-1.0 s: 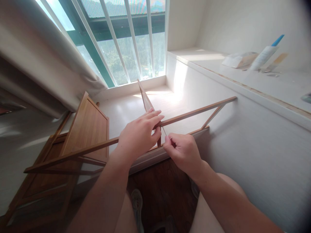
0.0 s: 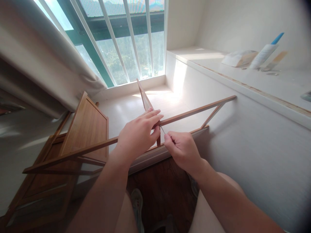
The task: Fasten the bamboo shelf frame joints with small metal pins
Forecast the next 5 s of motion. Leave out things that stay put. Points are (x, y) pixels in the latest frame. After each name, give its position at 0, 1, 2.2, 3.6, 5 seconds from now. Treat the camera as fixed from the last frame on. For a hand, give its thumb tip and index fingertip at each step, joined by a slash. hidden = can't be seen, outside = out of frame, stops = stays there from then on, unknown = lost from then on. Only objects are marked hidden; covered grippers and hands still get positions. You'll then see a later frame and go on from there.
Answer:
right hand: (166, 138)/(175, 149) (165, 140)/(174, 150) (165, 139)/(174, 147) (164, 139)/(171, 150) (165, 137)/(169, 153)

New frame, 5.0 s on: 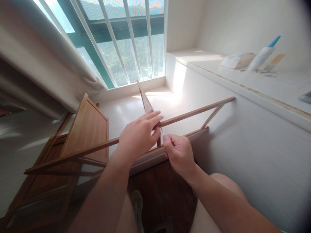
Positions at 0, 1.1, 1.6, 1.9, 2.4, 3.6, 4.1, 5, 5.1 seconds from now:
right hand: (165, 138)/(169, 154) (164, 141)/(172, 150) (165, 138)/(174, 150) (165, 137)/(169, 153) (166, 136)/(169, 154) (166, 139)/(175, 151) (165, 141)/(173, 150) stops

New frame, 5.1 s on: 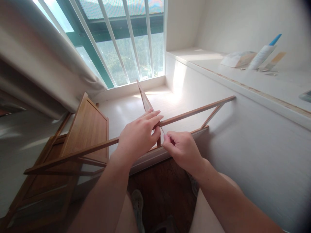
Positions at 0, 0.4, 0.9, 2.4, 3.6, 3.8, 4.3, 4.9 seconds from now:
right hand: (165, 139)/(175, 148) (166, 136)/(176, 148) (168, 135)/(172, 151) (166, 138)/(170, 155) (165, 140)/(173, 150) (164, 141)/(173, 149) (164, 140)/(172, 149) (166, 138)/(176, 148)

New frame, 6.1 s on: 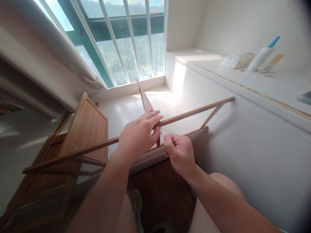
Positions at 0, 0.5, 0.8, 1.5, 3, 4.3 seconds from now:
right hand: (166, 138)/(169, 154) (164, 138)/(173, 151) (162, 141)/(170, 151) (164, 139)/(171, 148) (167, 134)/(172, 151) (167, 134)/(172, 152)

